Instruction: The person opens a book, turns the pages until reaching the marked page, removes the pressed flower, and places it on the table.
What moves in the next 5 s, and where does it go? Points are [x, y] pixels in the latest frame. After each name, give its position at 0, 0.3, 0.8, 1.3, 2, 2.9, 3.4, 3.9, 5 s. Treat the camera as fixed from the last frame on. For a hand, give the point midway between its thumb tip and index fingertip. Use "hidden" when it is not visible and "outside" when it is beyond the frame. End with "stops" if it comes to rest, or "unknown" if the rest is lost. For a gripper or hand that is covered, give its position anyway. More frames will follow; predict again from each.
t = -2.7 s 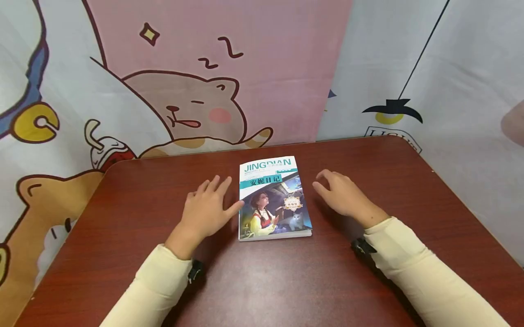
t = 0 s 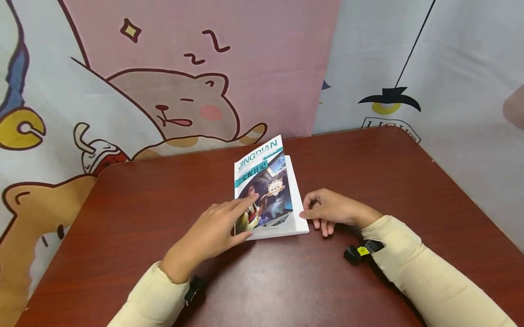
paperback book with teal and white cover: [268, 193] [266, 195] [266, 197] [260, 196] [253, 196] [245, 196] stops
left hand: [261, 215] [255, 212] [246, 209] [235, 210] [209, 207] [192, 218] [188, 225] [192, 230] [238, 214]

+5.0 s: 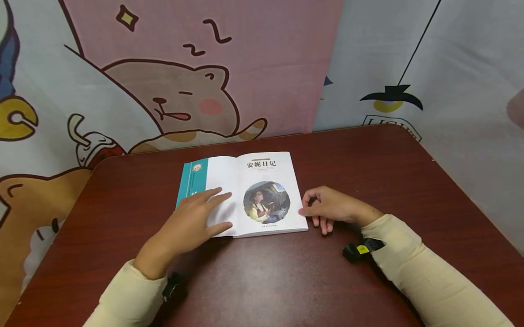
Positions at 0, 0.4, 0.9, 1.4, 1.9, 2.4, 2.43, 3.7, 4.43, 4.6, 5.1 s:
left hand: [237, 211] [262, 213] [274, 219] [273, 219] [272, 219] [271, 218] [271, 218] [271, 201] [266, 201] [264, 206] [260, 206]

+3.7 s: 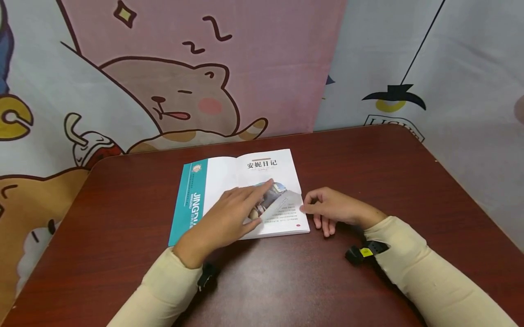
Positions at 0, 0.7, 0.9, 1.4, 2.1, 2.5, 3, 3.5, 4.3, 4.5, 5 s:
left hand: [273, 202] [267, 203] [265, 208] [261, 208] [256, 204] [254, 202] [250, 200] [248, 197] [244, 197] stops

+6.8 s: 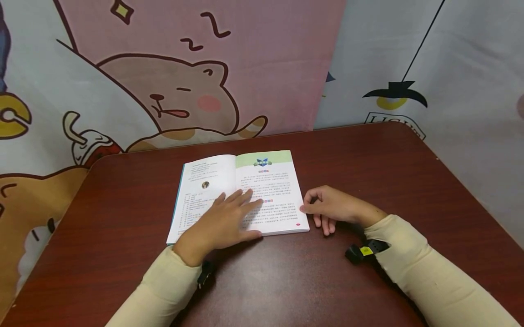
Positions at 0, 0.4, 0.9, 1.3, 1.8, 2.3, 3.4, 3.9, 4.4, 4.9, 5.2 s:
left hand: [268, 218] [268, 218] [267, 217] [266, 216] [266, 217] [265, 221] [268, 216] [270, 203] [262, 215] [262, 213] [259, 209]

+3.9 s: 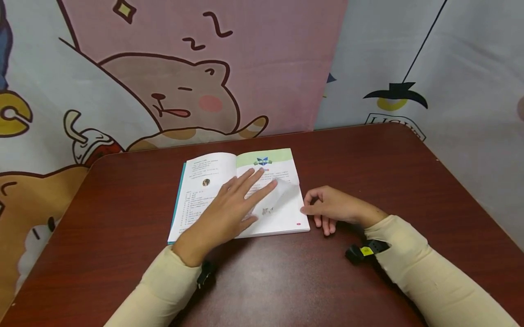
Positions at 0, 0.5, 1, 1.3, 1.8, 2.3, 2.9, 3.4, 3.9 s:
left hand: [271, 202] [263, 214] [263, 212] [259, 209] [257, 205] [253, 202] [249, 198] [246, 198] [247, 202]

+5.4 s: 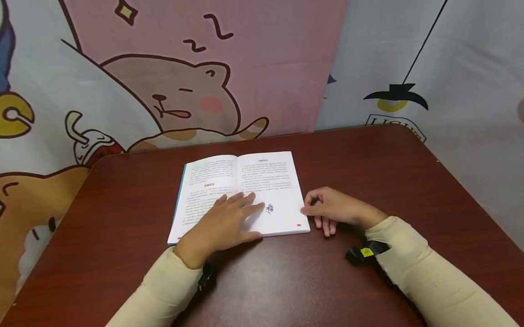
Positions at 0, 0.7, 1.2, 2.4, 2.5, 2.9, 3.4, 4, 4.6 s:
left hand: [268, 221] [268, 219] [267, 219] [270, 199] [270, 197] [268, 193] [268, 197] [262, 211] [260, 208]

